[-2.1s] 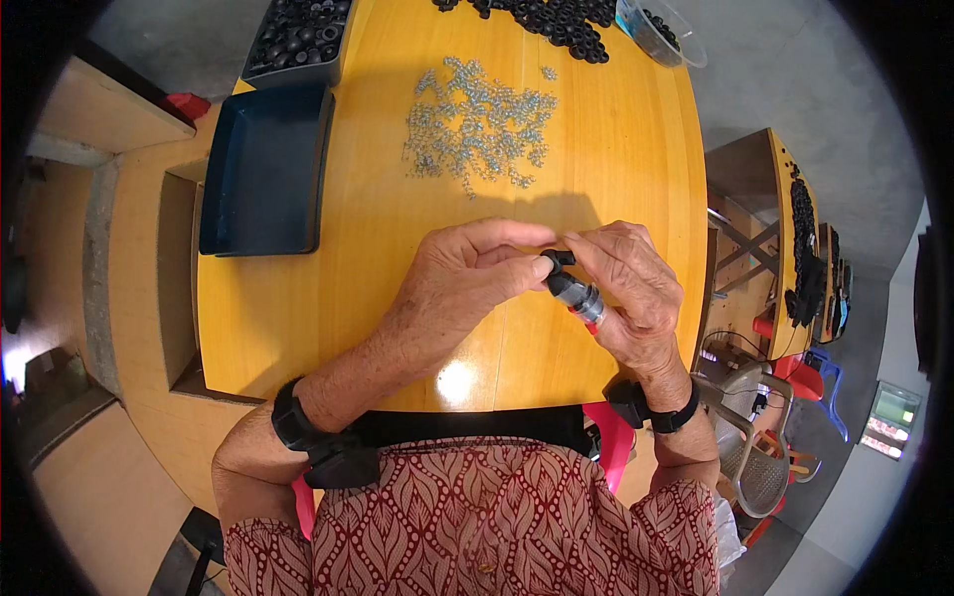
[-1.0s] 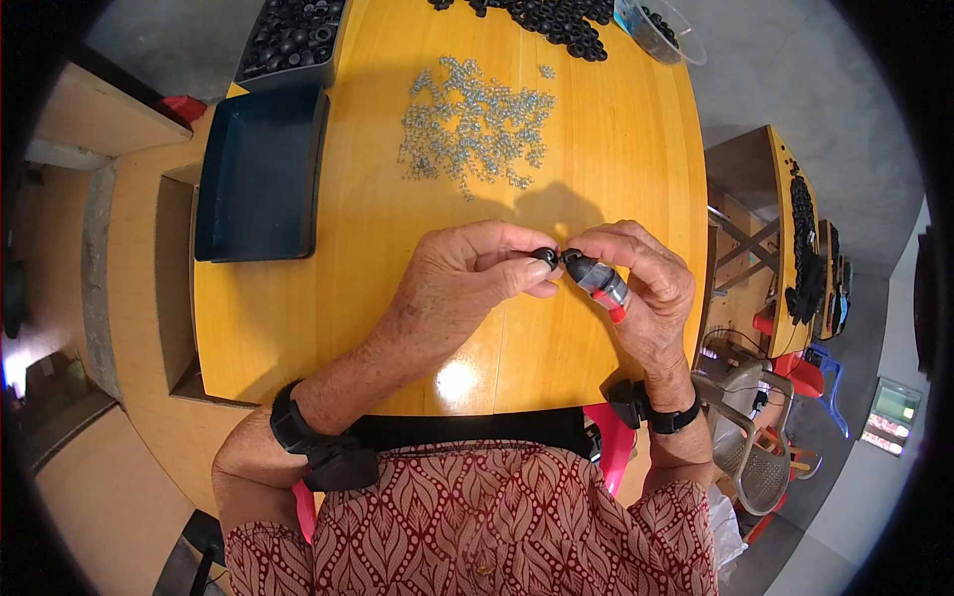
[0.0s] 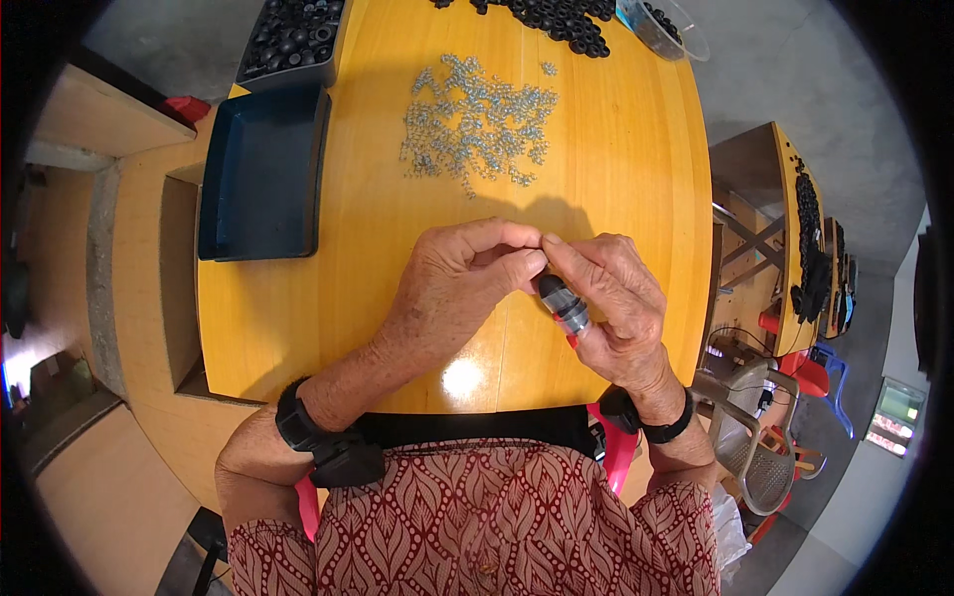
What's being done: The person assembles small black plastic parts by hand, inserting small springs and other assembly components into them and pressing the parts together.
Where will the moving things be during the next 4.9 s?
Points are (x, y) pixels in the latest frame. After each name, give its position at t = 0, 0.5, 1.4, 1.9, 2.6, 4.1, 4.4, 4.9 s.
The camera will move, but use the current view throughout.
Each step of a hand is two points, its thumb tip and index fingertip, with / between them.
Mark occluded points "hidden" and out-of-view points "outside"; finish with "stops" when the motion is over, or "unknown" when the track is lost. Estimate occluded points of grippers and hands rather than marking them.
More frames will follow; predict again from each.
small black plastic cap: (537, 253) (540, 250) (538, 254) (530, 251) (538, 260) (562, 335) stops
small black plastic ring: (555, 252) (550, 250) (547, 248) (548, 252) (550, 259) (572, 339) (578, 334) (568, 336)
left hand: (535, 261)/(544, 253) (532, 254)/(537, 244) (525, 259)/(532, 250) (531, 257)/(539, 250) (535, 272)/(545, 255) (554, 350)/(560, 332) (554, 351)/(562, 329) (549, 343)/(552, 326)
right hand: (553, 295)/(550, 244) (546, 283)/(555, 224) (548, 283)/(556, 229) (547, 278)/(557, 231) (564, 286)/(565, 252) (576, 364)/(589, 329) (574, 361)/(593, 332) (577, 364)/(584, 332)

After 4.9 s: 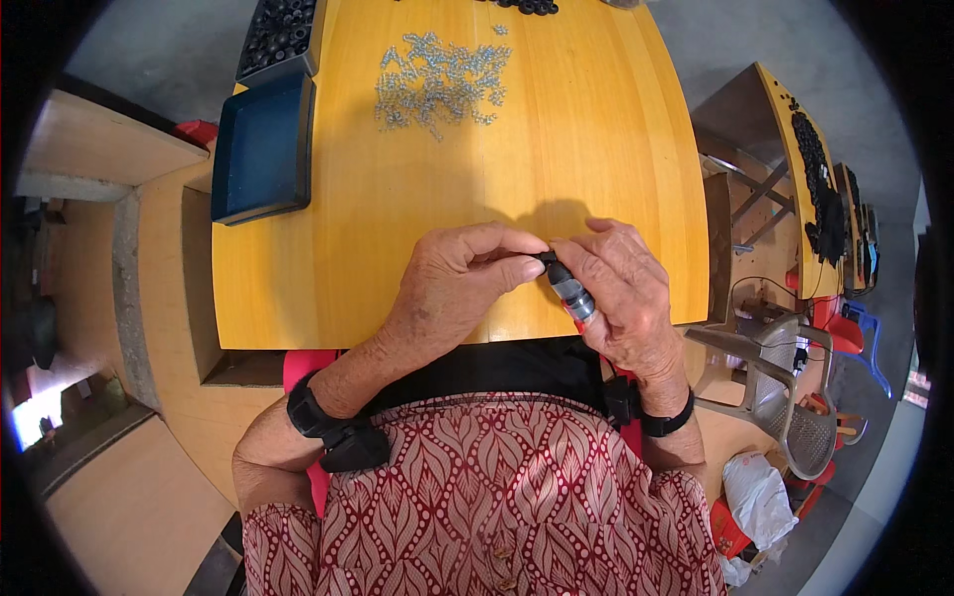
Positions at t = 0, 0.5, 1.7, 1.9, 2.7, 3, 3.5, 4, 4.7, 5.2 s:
small black plastic cap: (541, 258) (538, 256) (529, 252) (530, 249) (530, 243) (537, 244) (524, 230) (510, 215) (169, 186) hidden
small black plastic ring: (550, 256) (565, 254) (540, 253) (543, 247) (538, 240) (545, 241) (529, 228) (513, 215) hidden hidden
right hand: (567, 287)/(564, 247) (578, 273)/(579, 247) (549, 282)/(553, 244) (541, 281)/(551, 236) (528, 261)/(544, 231) (537, 259)/(552, 232) (511, 239)/(522, 225) (508, 229)/(523, 214) (597, 208)/(577, 160) (586, 42)/(572, 16)

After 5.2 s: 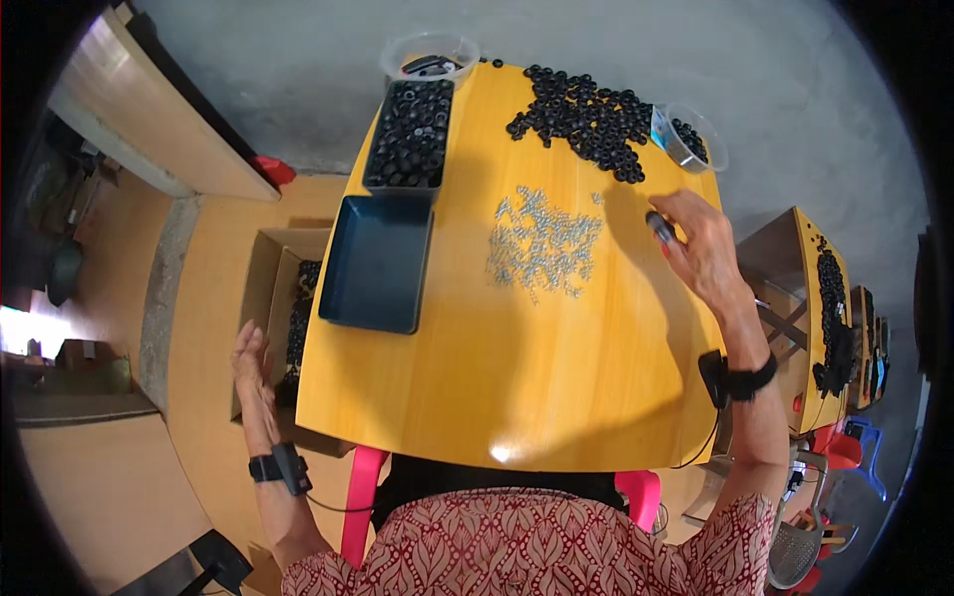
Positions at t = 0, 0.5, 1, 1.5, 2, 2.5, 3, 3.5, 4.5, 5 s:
small black plastic cap: hidden hidden (585, 167) (550, 244) (544, 293) (534, 295) stops
left hand: (257, 329)/(254, 323) (275, 263)/(286, 246) (353, 163)/(370, 151) (496, 239)/(507, 229) (540, 288)/(545, 277) (530, 292)/(537, 282) (527, 288)/(535, 281) stops
right hand: (665, 229)/(659, 203) (598, 173)/(588, 152) (613, 181)/(596, 157) (573, 270)/(567, 234) (583, 292)/(578, 271) (607, 194)/(599, 174) (566, 212)/(571, 204) (543, 193)/(542, 181) (606, 177)/(597, 157) (601, 198)/(594, 183)

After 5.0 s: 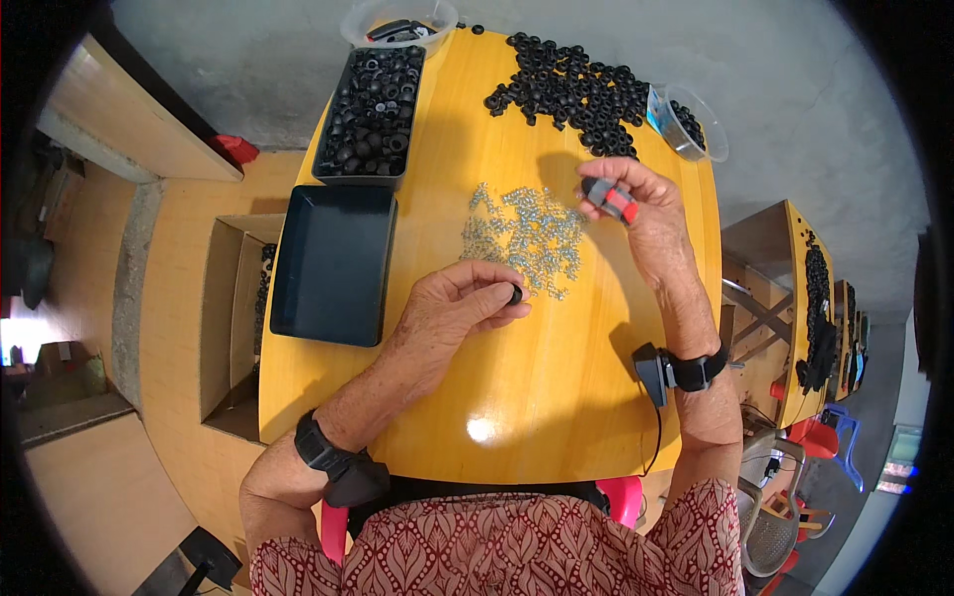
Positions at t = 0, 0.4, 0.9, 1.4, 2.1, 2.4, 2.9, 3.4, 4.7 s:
right hand: (593, 187)/(586, 169) (593, 237)/(583, 213) (599, 180)/(584, 157) (631, 190)/(626, 170) (650, 161)/(644, 129) (631, 180)/(621, 160) (589, 193)/(587, 173) (621, 182)/(614, 165) (582, 212)/(571, 199)

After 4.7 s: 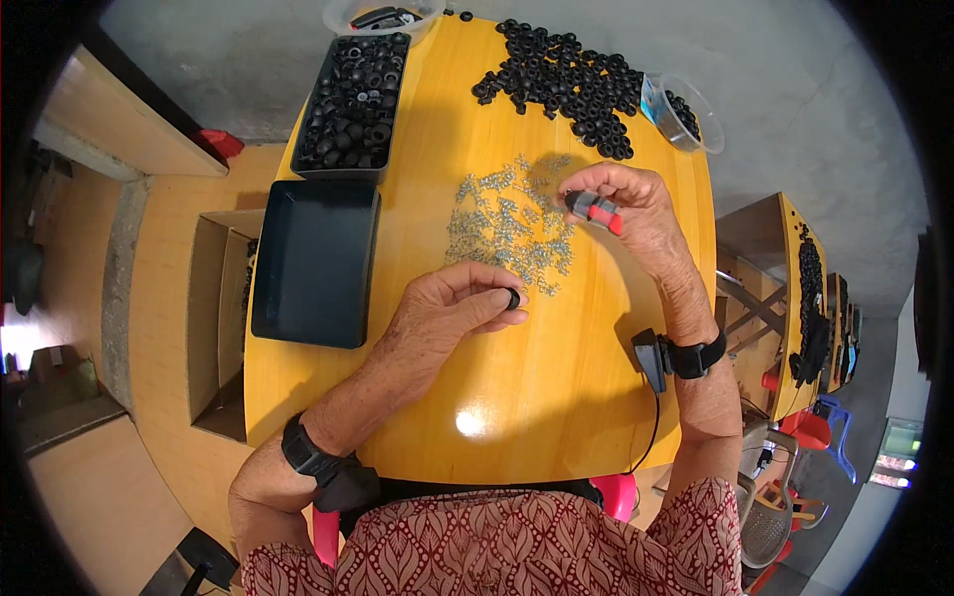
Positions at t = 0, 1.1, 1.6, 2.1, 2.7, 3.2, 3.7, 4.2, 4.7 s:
small black plastic cap: (511, 298) (563, 330) (582, 353) (569, 344) (535, 323) (520, 311) (517, 310) (508, 300) (525, 285)
small metal spring: (563, 198) (586, 335) (596, 358) (577, 346) (538, 325) (525, 313) (520, 312) (513, 302) (531, 287)
left hand: (502, 292)/(514, 282) (554, 344)/(567, 316) (572, 367)/(583, 335) (558, 358)/(568, 328) (531, 335)/(536, 309) (514, 321)/(522, 297) (512, 318)/(520, 295) (500, 306)/(507, 282) (518, 300)/(519, 270)
right hand: (574, 204)/(563, 190) (593, 358)/(601, 330) (600, 377)/(609, 356) (587, 368)/(594, 348) (603, 332)/(598, 302) (623, 136)/(618, 120) (559, 126)/(555, 110) (557, 133)/(553, 117) (562, 319)/(561, 294)

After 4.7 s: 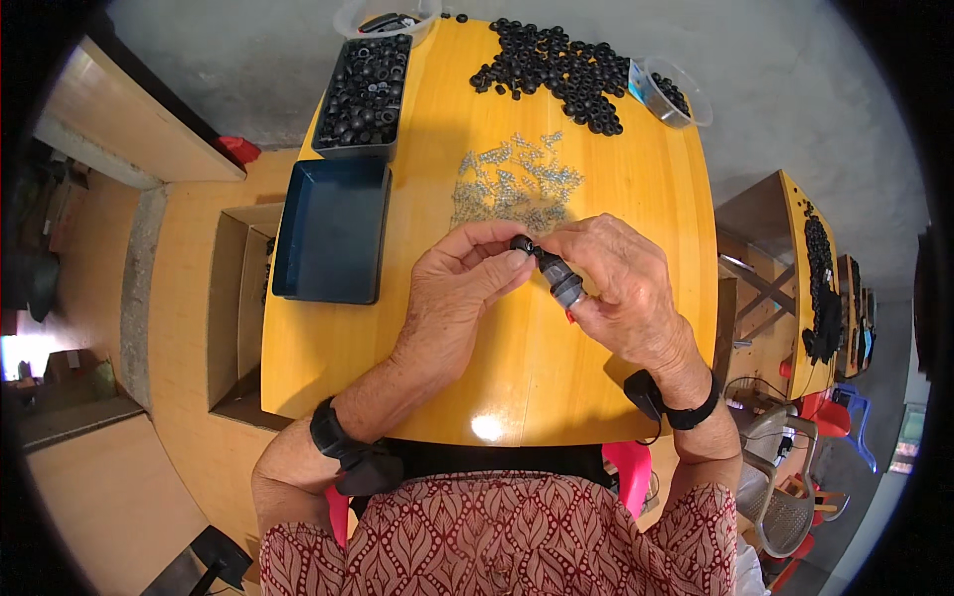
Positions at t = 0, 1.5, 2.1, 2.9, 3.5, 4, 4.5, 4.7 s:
small black plastic cap: (522, 244) (544, 271) (545, 273) (541, 273) (535, 268) (535, 270) (548, 282) (550, 284)
small metal spring: (528, 246) (550, 274) (551, 276) (547, 276) (544, 274) (541, 273) (553, 282) (554, 284)
small black plastic ring: (537, 250) (570, 288) (562, 287) (552, 294) (549, 284) (550, 285) (565, 294) (574, 290)
left hand: (516, 257)/(516, 232) (541, 287)/(538, 258) (542, 291)/(537, 258) (537, 291)/(534, 260) (534, 288)/(528, 256) (532, 287)/(528, 256) (539, 295)/(542, 267) (540, 299)/(544, 270)
right hand: (558, 272)/(553, 244) (577, 311)/(580, 284) (568, 312)/(575, 288) (566, 319)/(566, 290) (561, 308)/(560, 278) (566, 309)/(560, 278) (575, 314)/(580, 287) (578, 313)/(587, 290)

